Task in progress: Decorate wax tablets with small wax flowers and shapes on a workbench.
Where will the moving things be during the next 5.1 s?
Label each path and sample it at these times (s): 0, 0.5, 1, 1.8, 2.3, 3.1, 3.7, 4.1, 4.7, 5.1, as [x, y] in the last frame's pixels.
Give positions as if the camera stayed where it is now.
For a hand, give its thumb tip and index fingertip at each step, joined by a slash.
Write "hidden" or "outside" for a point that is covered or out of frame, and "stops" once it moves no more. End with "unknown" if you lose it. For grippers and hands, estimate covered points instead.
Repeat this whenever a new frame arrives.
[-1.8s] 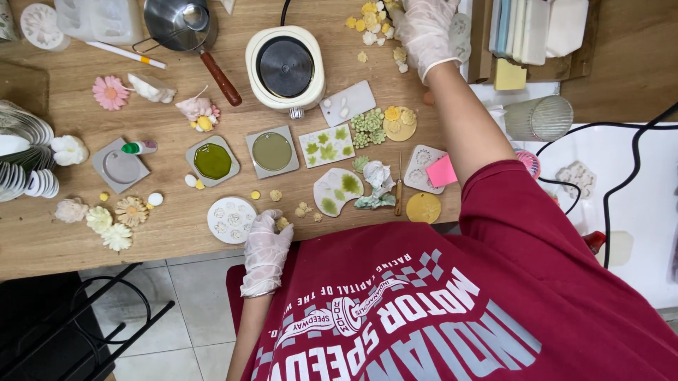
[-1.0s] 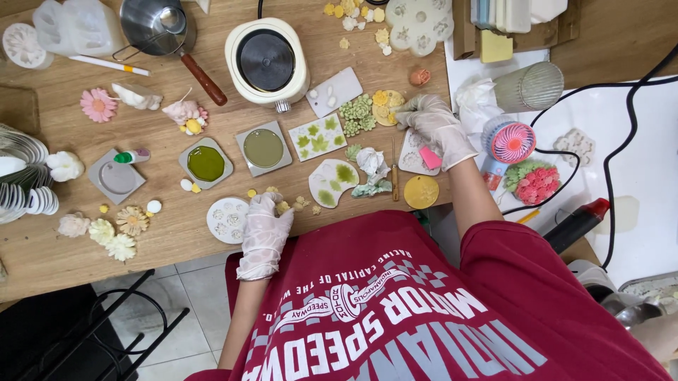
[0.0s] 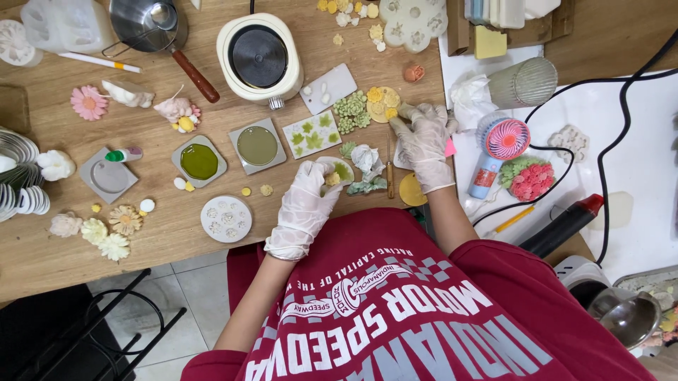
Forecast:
pale yellow wax flower: [333, 178] [370, 139] [381, 88] [385, 92] [365, 103] stops
cream-yellow wax flower: [266, 190] [266, 190] [266, 190] [266, 190] [266, 190] [266, 190] [266, 190] [266, 190] [264, 196] [282, 155]
left hand: [341, 188]/[332, 170] [375, 146]/[368, 125] [391, 121]/[391, 96] [390, 126]/[380, 100] [340, 119]/[324, 108] [266, 197]/[255, 183] [268, 194]/[263, 181] [275, 200]/[264, 186] [272, 199]/[263, 187] [286, 159]/[279, 144]
right hand: [391, 125]/[401, 111] [420, 116]/[428, 109] [426, 119]/[432, 110] [400, 121]/[406, 108] [407, 125]/[411, 120] [320, 168]/[322, 162] [307, 184]/[305, 177] [367, 70]/[367, 59] [345, 21]/outside [386, 13]/[385, 23]

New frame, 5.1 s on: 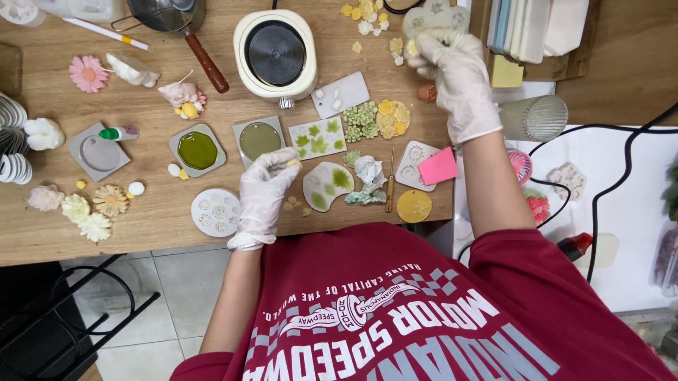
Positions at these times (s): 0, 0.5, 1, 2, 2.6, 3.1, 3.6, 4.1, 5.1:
cream-yellow wax flower: [292, 163] [343, 156] [310, 172] [326, 172] [322, 173] [381, 119] [383, 120] [387, 119] hidden
pale yellow wax blossom: [412, 48] [410, 105] hidden hidden hidden hidden hidden hidden hidden
cream wax blossom: hidden hidden hidden [363, 31] [385, 42] hidden hidden hidden hidden
left hand: [297, 168]/[291, 153] [342, 163]/[345, 145] [311, 179]/[310, 161] [330, 183]/[328, 163] [328, 181]/[325, 162] [382, 131]/[385, 109] [388, 134]/[385, 111] [388, 138]/[381, 109] [384, 138]/[385, 105]
right hand: [416, 38]/[414, 48] [415, 106]/[409, 95] [344, 37]/[362, 19] [356, 50]/[366, 28] [384, 62]/[384, 51] [387, 109]/[389, 100] [388, 109]/[386, 99] [415, 106]/[414, 92] [393, 126]/[403, 105]

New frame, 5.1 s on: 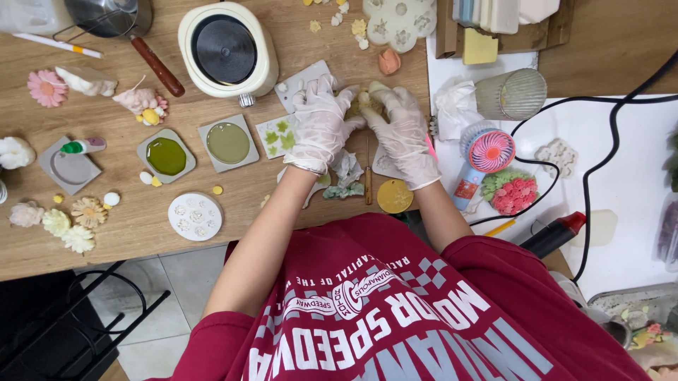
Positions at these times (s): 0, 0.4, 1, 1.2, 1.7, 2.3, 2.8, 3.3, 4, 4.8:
yellow wax flower: hidden hidden hidden hidden hidden hidden hidden [296, 9] [318, 80] [347, 94]
left hand: [359, 125]/[355, 90] [239, 169]/[227, 156] [224, 201]/[208, 188] [230, 193]/[216, 187] [236, 195]/[231, 193] [234, 211]/[227, 198] [233, 216]/[227, 204] [238, 211]/[233, 200] [325, 101]/[306, 50] [342, 101]/[344, 94]
right hand: [365, 111]/[374, 88] [382, 119]/[384, 105] [368, 110]/[367, 99] [374, 87]/[373, 71] [362, 75]/[361, 64] outside outside [298, 18]/[297, 2] [328, 72]/[325, 74] [391, 91]/[384, 90]

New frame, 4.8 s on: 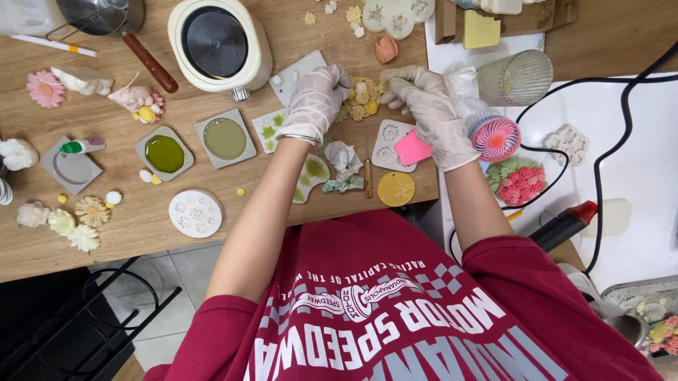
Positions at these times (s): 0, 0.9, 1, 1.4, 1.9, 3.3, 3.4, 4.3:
left hand: [345, 92]/[347, 85] [346, 95]/[337, 63] [346, 131]/[353, 63] [347, 126]/[346, 71] [350, 124]/[347, 75] [333, 18]/outside [330, 12]/outside [318, 15]/outside
right hand: [394, 79]/[387, 78] [375, 114]/[384, 75] [365, 128]/[380, 73] [363, 125]/[374, 75] [367, 119]/[375, 81] [396, 125]/[404, 97] [396, 130]/[403, 106] [386, 132]/[387, 113]

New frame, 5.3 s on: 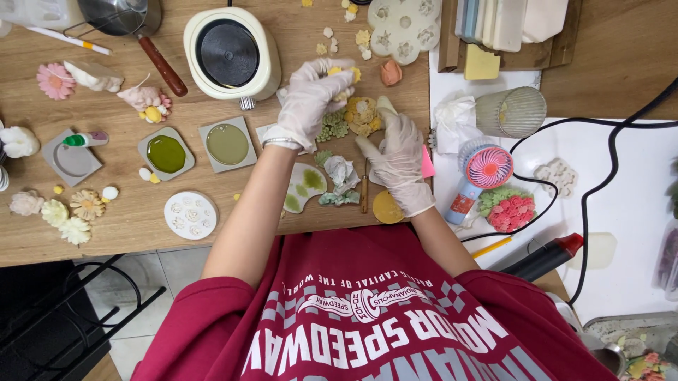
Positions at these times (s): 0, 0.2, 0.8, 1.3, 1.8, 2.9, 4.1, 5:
bunch of small yellow wax flowers: [344, 76] [351, 112] [332, 148] [333, 155] [345, 147] [330, 143] [348, 142] [356, 114]
small white wax flower: hidden hidden hidden hidden hidden hidden [362, 141] [379, 107]
left hand: [350, 72]/[349, 65] [357, 109]/[361, 103] [327, 130]/[335, 131] [331, 142]/[339, 140] [332, 141]/[350, 133] [342, 143]/[342, 136] [349, 143]/[358, 135] [363, 121]/[358, 107]
right hand: [359, 141]/[381, 107] [379, 125]/[379, 115] [365, 128]/[364, 125] [358, 128]/[364, 124] [368, 138]/[371, 129] [377, 129]/[378, 112] [360, 148]/[361, 134] [378, 106]/[383, 96]

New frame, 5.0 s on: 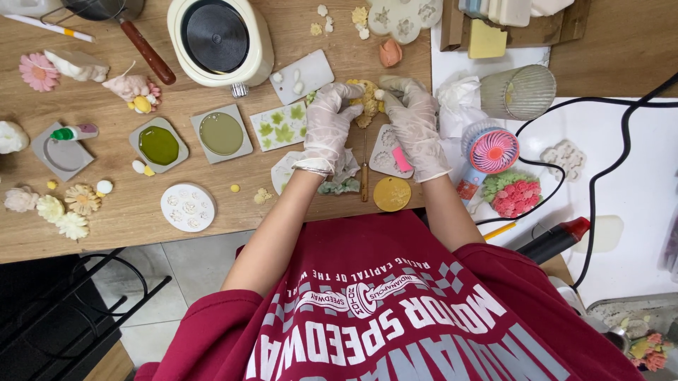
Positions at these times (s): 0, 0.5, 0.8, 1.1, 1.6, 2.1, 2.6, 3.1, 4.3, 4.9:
left hand: [363, 110]/[357, 95] [355, 92]/[356, 89] [352, 99]/[352, 87] [330, 102]/[331, 92] [360, 136]/[347, 57] [357, 132]/[350, 68] [364, 144]/[356, 67] [366, 136]/[355, 69] [303, 161]/[287, 127] [273, 203]/[261, 177]
right hand: [379, 94]/[383, 82] [373, 95]/[376, 89] [389, 95]/[389, 86] [390, 112]/[400, 83] [383, 116]/[391, 86] [381, 115]/[388, 83] [386, 109]/[390, 94] [384, 101]/[389, 94] [376, 117]/[384, 88] [356, 115]/[355, 82]

